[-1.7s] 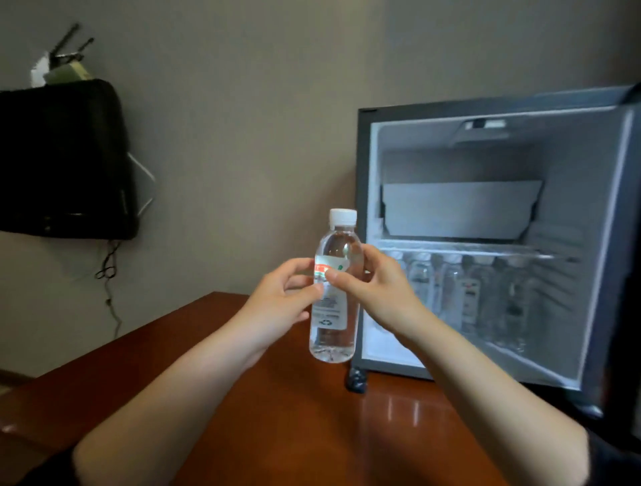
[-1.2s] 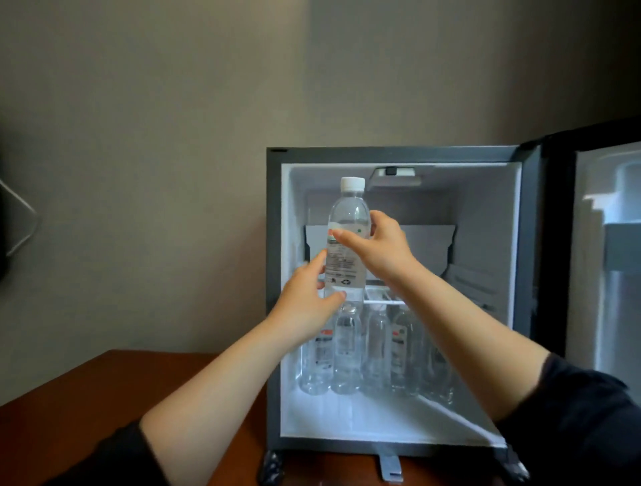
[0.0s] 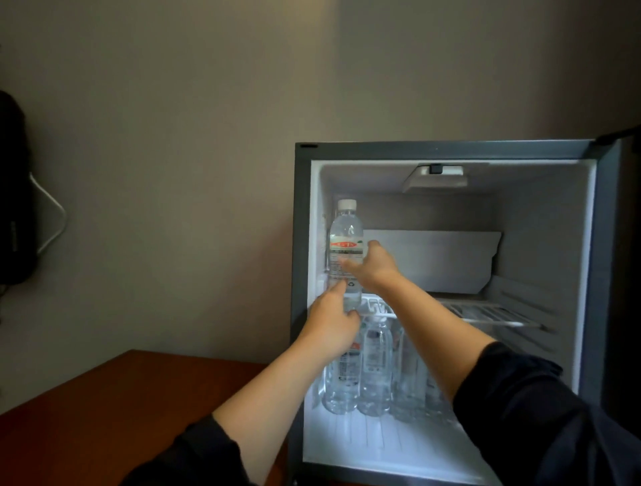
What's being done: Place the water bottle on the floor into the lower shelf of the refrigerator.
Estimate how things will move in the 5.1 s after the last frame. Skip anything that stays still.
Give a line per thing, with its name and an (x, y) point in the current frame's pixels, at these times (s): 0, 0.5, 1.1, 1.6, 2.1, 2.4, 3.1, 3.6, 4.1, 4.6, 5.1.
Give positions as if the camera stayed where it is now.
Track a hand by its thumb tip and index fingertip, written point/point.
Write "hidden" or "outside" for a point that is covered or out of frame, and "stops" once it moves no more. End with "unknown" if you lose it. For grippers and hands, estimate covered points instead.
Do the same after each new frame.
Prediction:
clear water bottle with white cap: hidden hidden hidden hidden hidden hidden hidden hidden hidden outside (140, 433)
left hand: (353, 306)/(345, 269) (248, 379)/(247, 372) outside unknown
right hand: (340, 259)/(357, 250) (265, 364)/(273, 349) outside unknown

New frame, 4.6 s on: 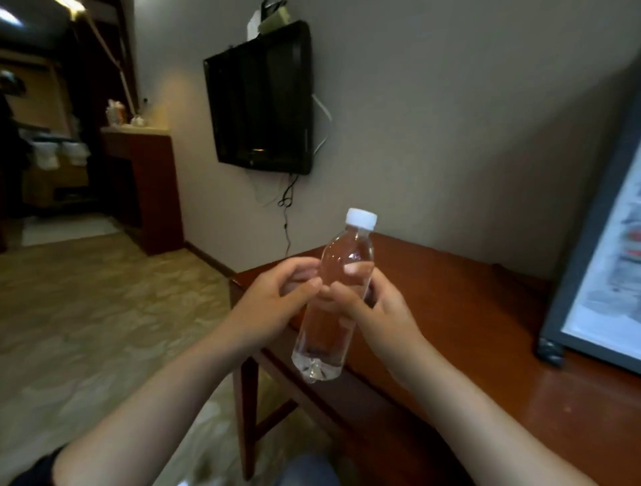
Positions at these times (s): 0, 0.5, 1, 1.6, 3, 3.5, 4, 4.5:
clear water bottle with white cap: (335, 298) (517, 231) outside outside outside stops
left hand: (325, 281)/(326, 262) (527, 243)/(536, 196) outside outside (612, 293)/(597, 293) (373, 334)/(371, 326) (193, 423)/(194, 420) outside
right hand: (328, 292)/(336, 274) (529, 196)/(497, 210) outside outside (615, 252)/(619, 256) (389, 328)/(394, 329) (216, 410)/(218, 416) outside

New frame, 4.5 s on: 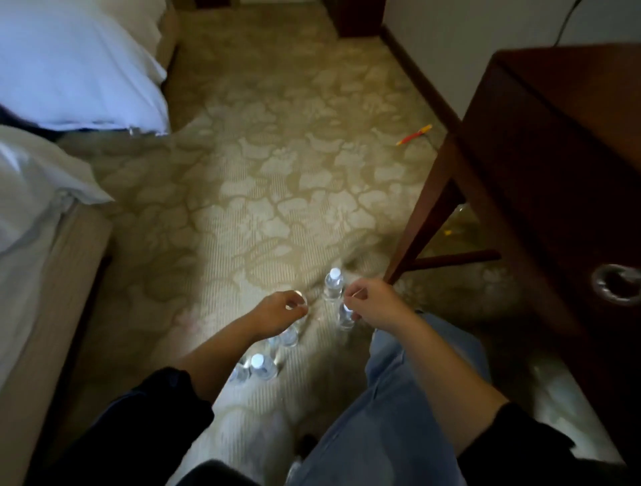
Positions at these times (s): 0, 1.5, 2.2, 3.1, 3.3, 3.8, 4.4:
clear water bottle with white cap: (347, 314) (361, 289) (482, 216) hidden hidden hidden hidden
left hand: (306, 306)/(304, 302) (358, 289)/(354, 286) (531, 148)/(524, 141) unknown
right hand: (346, 300)/(344, 304) (380, 286)/(376, 282) (440, 219)/(465, 144) unknown

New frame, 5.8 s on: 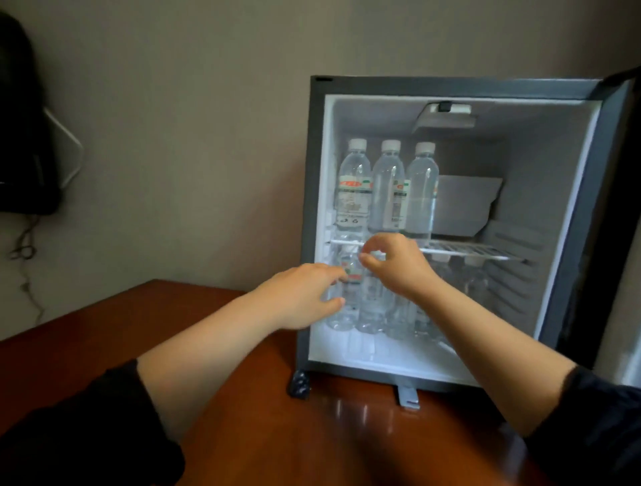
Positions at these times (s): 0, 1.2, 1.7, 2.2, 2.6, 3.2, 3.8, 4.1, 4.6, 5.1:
clear water bottle with white cap: outside outside outside outside outside outside outside outside (189, 353) (382, 246)
left hand: (346, 298)/(350, 279) outside unknown
right hand: (360, 254)/(360, 254) outside outside outside outside outside outside outside (202, 294)/(211, 290) (357, 237)/(352, 237)

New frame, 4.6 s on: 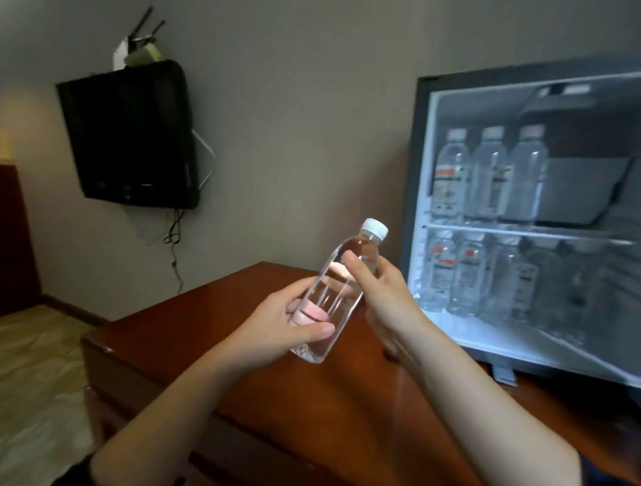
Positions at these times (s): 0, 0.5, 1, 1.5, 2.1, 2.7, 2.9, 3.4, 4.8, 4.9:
clear water bottle with white cap: (337, 293) (489, 221) (571, 170) (571, 179) (560, 179) stops
left hand: (337, 330)/(342, 283) (476, 254)/(483, 208) (538, 216)/(534, 171) (545, 243)/(539, 201) (540, 256)/(532, 212) (474, 290)/(468, 255) (414, 297)/(409, 279) (223, 352)/(222, 343) outside outside
right hand: (339, 256)/(339, 257) (459, 217)/(452, 218) (538, 180)/(563, 169) (540, 188)/(562, 179) (540, 208)/(557, 213) (513, 257)/(516, 251) (455, 284)/(455, 287) (259, 342)/(261, 343) outside outside

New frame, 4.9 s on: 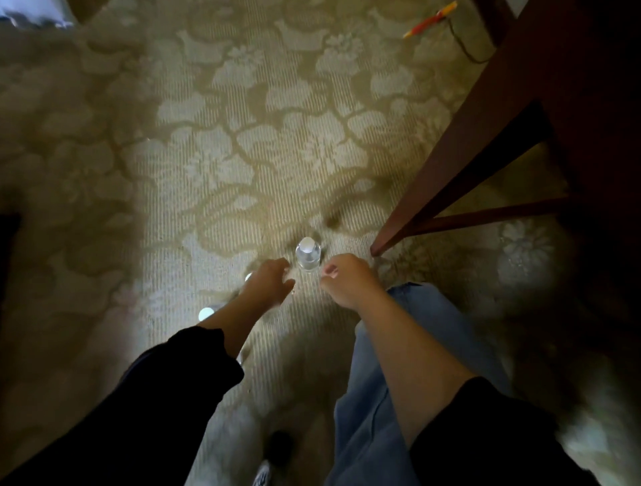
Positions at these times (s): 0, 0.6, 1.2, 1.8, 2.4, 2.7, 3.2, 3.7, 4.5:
clear water bottle with white cap: (307, 253) (311, 251) (299, 278) hidden hidden hidden hidden hidden hidden
left hand: (295, 278)/(287, 263) (310, 258)/(304, 245) (314, 250)/(310, 236) unknown
right hand: (322, 276)/(322, 272) (326, 247)/(331, 246) (320, 294)/(339, 238) unknown

